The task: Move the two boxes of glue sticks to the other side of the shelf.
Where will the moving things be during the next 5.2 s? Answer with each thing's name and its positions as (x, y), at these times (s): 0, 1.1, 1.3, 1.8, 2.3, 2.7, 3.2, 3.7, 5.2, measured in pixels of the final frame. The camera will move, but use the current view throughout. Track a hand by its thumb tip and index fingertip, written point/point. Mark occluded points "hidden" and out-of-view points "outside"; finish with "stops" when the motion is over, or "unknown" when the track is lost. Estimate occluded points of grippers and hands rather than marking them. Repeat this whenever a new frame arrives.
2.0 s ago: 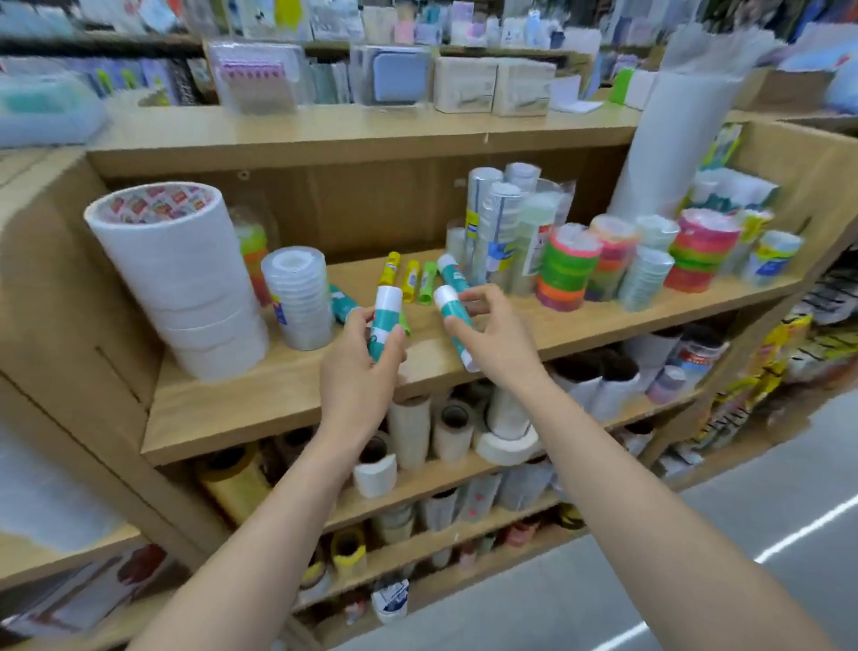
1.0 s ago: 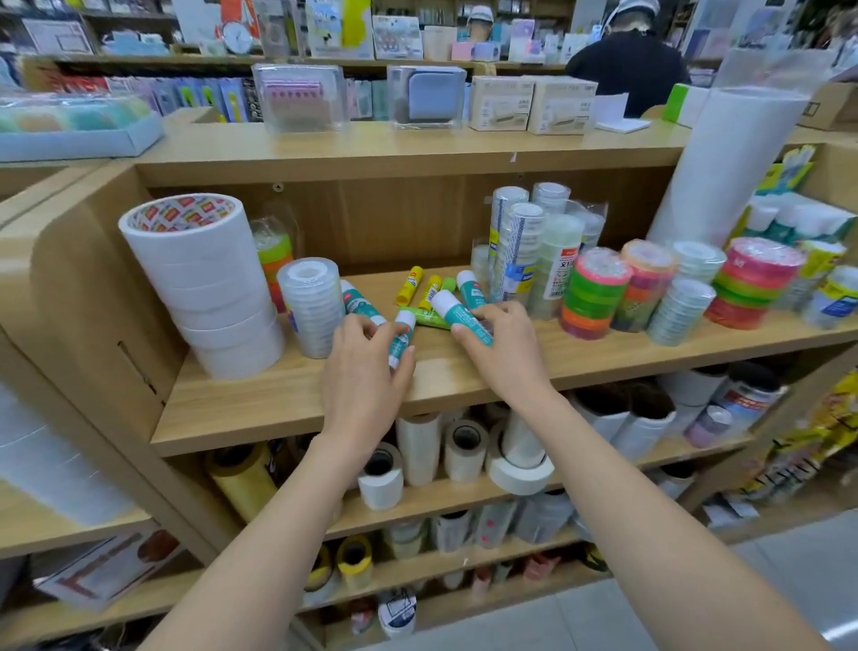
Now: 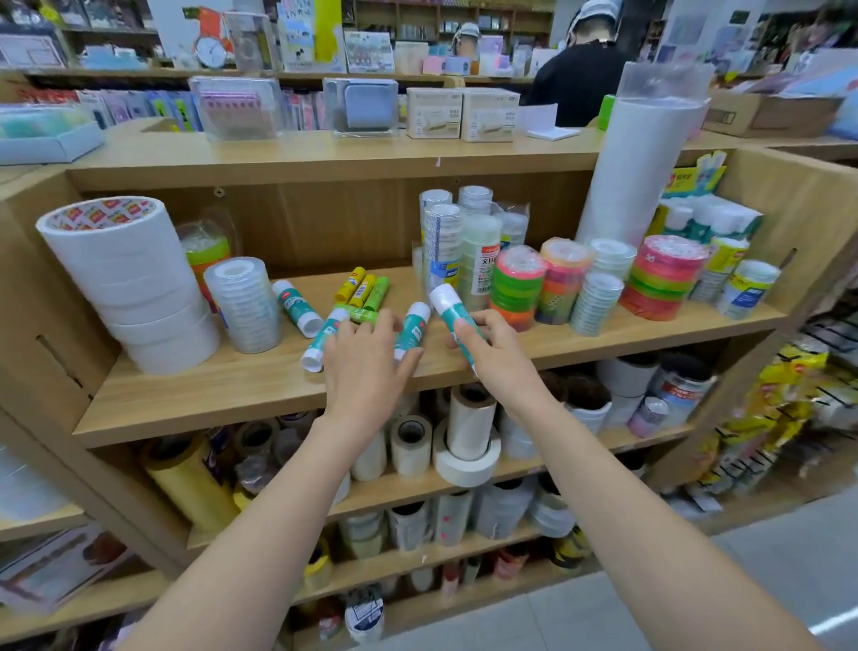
teal and white glue stick: (454, 319) (571, 364) (639, 343) (752, 263) (774, 183) (750, 187) (735, 201) (721, 217) (721, 221)
teal and white glue stick: (412, 330) (545, 374) (620, 350) (761, 253) (760, 186) (731, 183) (726, 199) (715, 206) (713, 226)
left hand: (418, 343)/(395, 329) (545, 375)/(543, 377) (610, 353)/(610, 358) (741, 261)/(724, 243) (744, 196)/(729, 177) (712, 204)/(695, 185) (709, 218)/(698, 199) (699, 227)/(696, 186) (707, 217)/(695, 208)
right hand: (456, 318)/(456, 322) (568, 379)/(571, 352) (635, 350)/(629, 330) (739, 269)/(762, 219) (753, 191)/(800, 144) (730, 196)/(759, 151) (715, 215)/(736, 177) (713, 223)/(721, 208) (716, 219)/(717, 215)

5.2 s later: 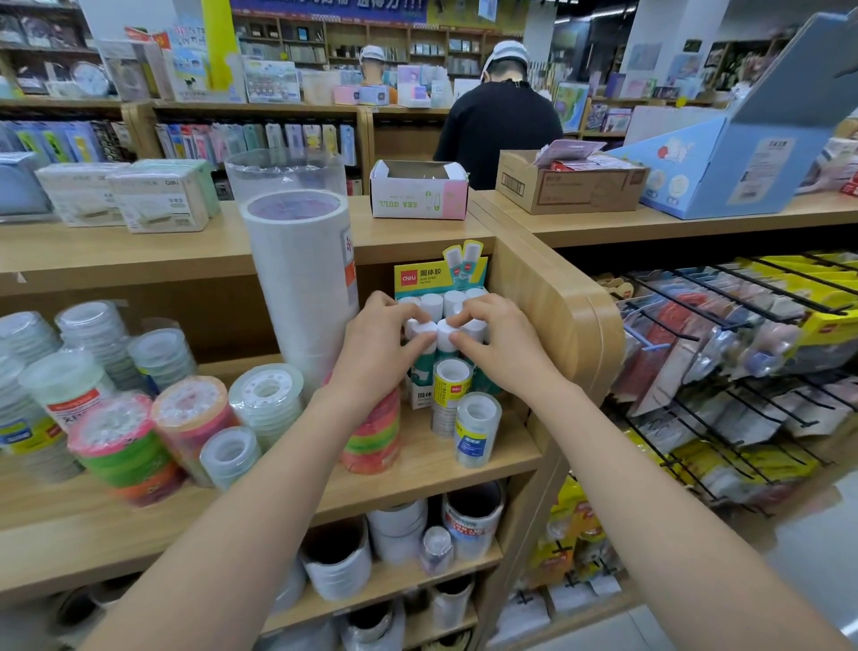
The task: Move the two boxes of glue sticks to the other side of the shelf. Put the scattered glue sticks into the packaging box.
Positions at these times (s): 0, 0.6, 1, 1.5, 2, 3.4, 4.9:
teal and white glue stick: outside outside outside outside outside outside (126, 554)
teal and white glue stick: outside outside outside outside outside outside (110, 504)
left hand: (434, 332)/(428, 317) (427, 331)/(428, 319) (422, 350)/(425, 313) (261, 459)/(268, 426) outside outside (4, 598)/(15, 555)
right hand: (450, 333)/(449, 328) (451, 329)/(449, 324) (455, 327)/(449, 327) (350, 437)/(337, 410) outside/(58, 561) outside (86, 561)/(132, 481)

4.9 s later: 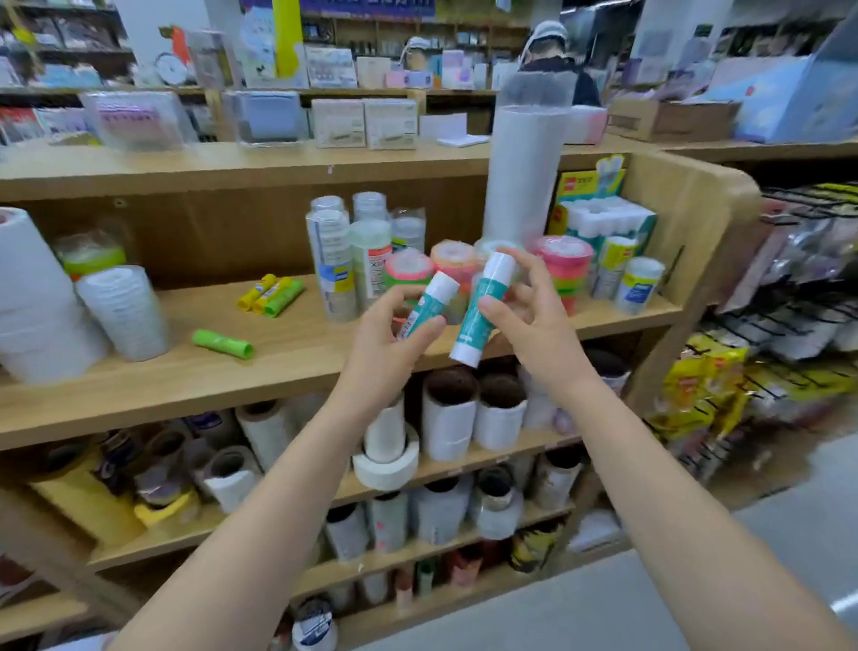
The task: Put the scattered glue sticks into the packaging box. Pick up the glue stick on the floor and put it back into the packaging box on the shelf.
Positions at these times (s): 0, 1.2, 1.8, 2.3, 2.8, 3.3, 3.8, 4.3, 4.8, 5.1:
teal and white glue stick: (484, 309) (616, 172) (598, 221) hidden hidden hidden hidden hidden hidden hidden
teal and white glue stick: (428, 307) (574, 207) (567, 208) (567, 209) (549, 234) (478, 494) outside hidden hidden hidden
left hand: (440, 316)/(438, 296) (601, 193)/(590, 210) (594, 194)/(585, 211) (597, 195)/(585, 209) (599, 232)/(581, 218) (543, 519)/(512, 512) outside unknown
right hand: (478, 300)/(495, 258) (612, 176)/(631, 140) (602, 205)/(591, 208) (602, 202)/(588, 203) (592, 210)/(588, 187) (518, 508)/(494, 459) outside unknown

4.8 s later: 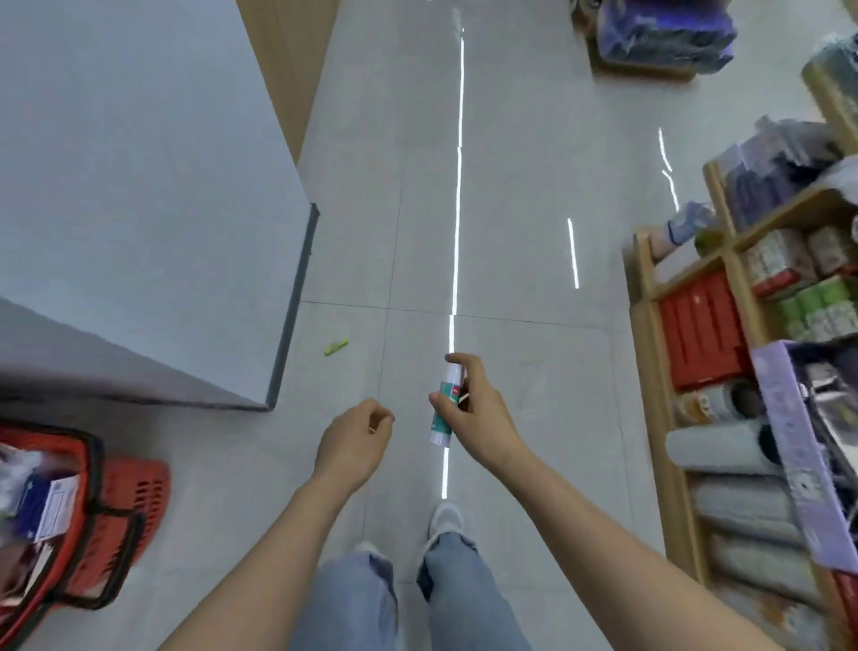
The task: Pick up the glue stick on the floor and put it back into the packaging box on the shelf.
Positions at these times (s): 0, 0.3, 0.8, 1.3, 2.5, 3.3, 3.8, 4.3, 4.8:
teal and white glue stick: (446, 404) (379, 278) (344, 265) (347, 288) (474, 67) outside outside outside outside
green glue stick: (335, 348) (335, 348) (335, 348) (318, 344) (449, 200) outside outside outside outside
left hand: (386, 416)/(390, 418) (327, 306)/(332, 304) (311, 288)/(307, 280) (316, 303)/(314, 296) (460, 61)/(464, 50) outside outside outside outside
right hand: (435, 388)/(446, 356) (370, 265)/(379, 249) (336, 257)/(342, 247) (340, 283)/(344, 274) (468, 54)/(486, 35) outside outside outside outside

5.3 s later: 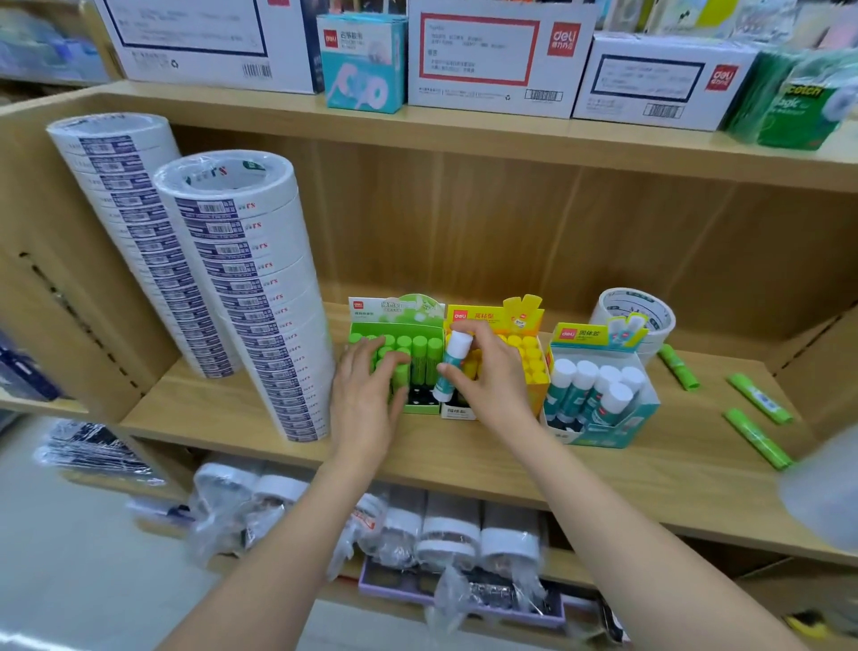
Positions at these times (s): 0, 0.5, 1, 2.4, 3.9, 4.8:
teal and white glue stick: (452, 365) (462, 359) (593, 387) stops
green glue stick: (759, 439) (759, 439) (759, 439) (759, 439) (690, 418) (663, 399)
green glue stick: (759, 399) (759, 399) (759, 399) (759, 399) (759, 399) (667, 396)
left hand: (399, 389)/(402, 363) (408, 383)/(402, 355) (536, 409)/(558, 360) (546, 418)/(555, 362) (627, 384)/(619, 350) (624, 384)/(618, 347)
right hand: (437, 363)/(452, 328) (451, 355)/(466, 320) (579, 383)/(606, 354) (582, 427)/(609, 373) (677, 418)/(700, 384) (656, 402)/(663, 370)

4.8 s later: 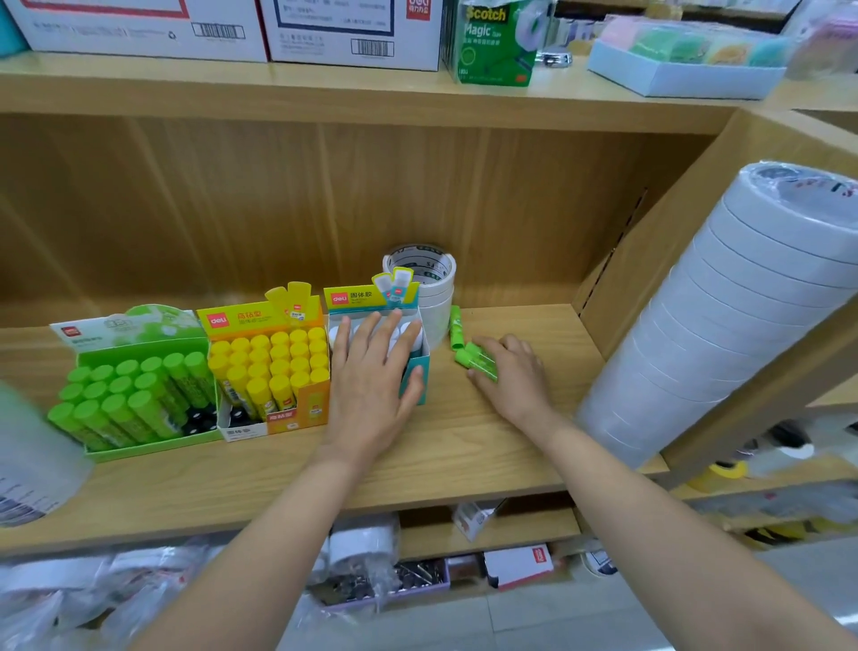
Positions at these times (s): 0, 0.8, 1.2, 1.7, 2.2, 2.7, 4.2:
green glue stick: (473, 362) (463, 365) (474, 422) (504, 423) (489, 428) (303, 498) hidden
green glue stick: (483, 357) (486, 392) (487, 412) (491, 413) (495, 415) (335, 448) hidden
green glue stick: (456, 326) (456, 326) (456, 326) (435, 402) (424, 430) (266, 439) (99, 434)
left hand: (414, 361)/(408, 322) (410, 369)/(401, 330) (428, 429)/(437, 382) (456, 446)/(451, 423) (411, 443)/(401, 430) (295, 436)/(299, 439) (92, 432)/(96, 414)
right hand: (470, 366)/(475, 332) (453, 367)/(457, 329) (460, 426)/(473, 374) (493, 422)/(494, 387) (476, 429)/(482, 395) (305, 446)/(301, 419) (180, 396)/(180, 372)

